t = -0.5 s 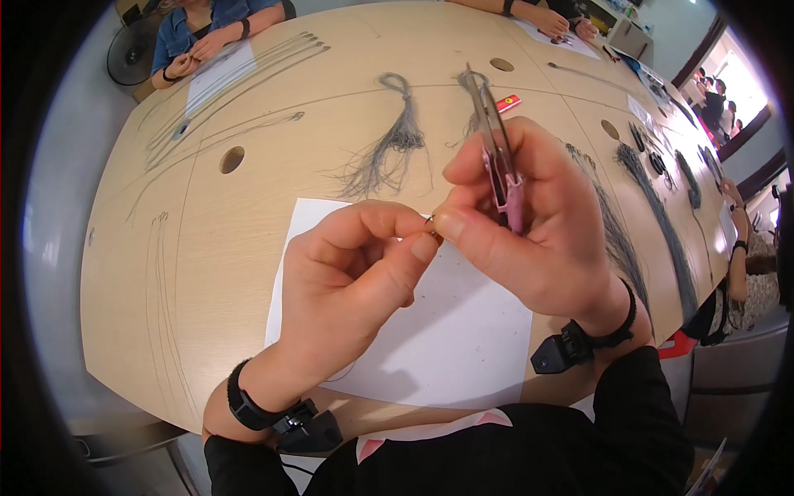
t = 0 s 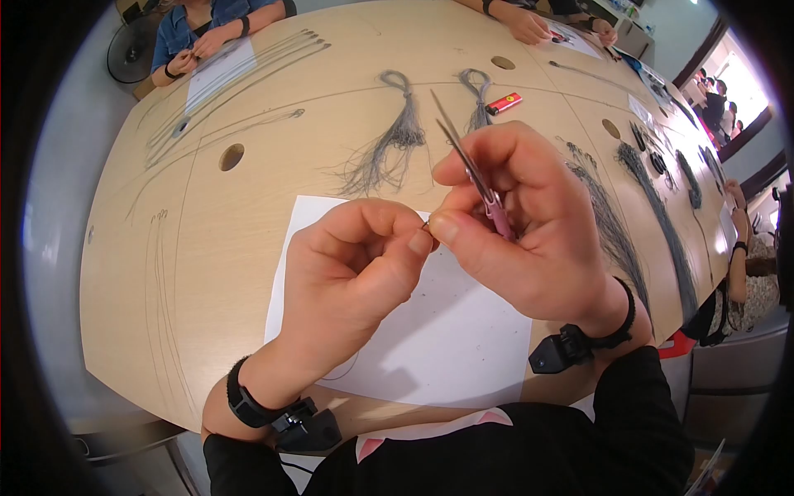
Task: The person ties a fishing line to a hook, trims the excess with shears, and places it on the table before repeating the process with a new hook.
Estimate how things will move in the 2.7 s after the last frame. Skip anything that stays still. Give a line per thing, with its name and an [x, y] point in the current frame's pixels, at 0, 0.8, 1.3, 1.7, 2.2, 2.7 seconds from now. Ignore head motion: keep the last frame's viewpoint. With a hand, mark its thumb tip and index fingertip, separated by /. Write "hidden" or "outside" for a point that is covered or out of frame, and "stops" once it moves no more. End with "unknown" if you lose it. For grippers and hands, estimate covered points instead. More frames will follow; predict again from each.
pink-handled thread snips: [483, 186] [499, 167] [474, 208] [473, 209] [467, 233] [473, 194]
left hand: [418, 241]/[424, 233] [409, 229]/[427, 233] [406, 226]/[418, 237] [401, 223]/[411, 221] [390, 218]/[414, 233] [407, 238]/[412, 235]
right hand: [454, 219]/[455, 162] [470, 211]/[462, 159] [456, 233]/[454, 180] [456, 230]/[454, 179] [480, 219]/[456, 199] [451, 226]/[446, 189]

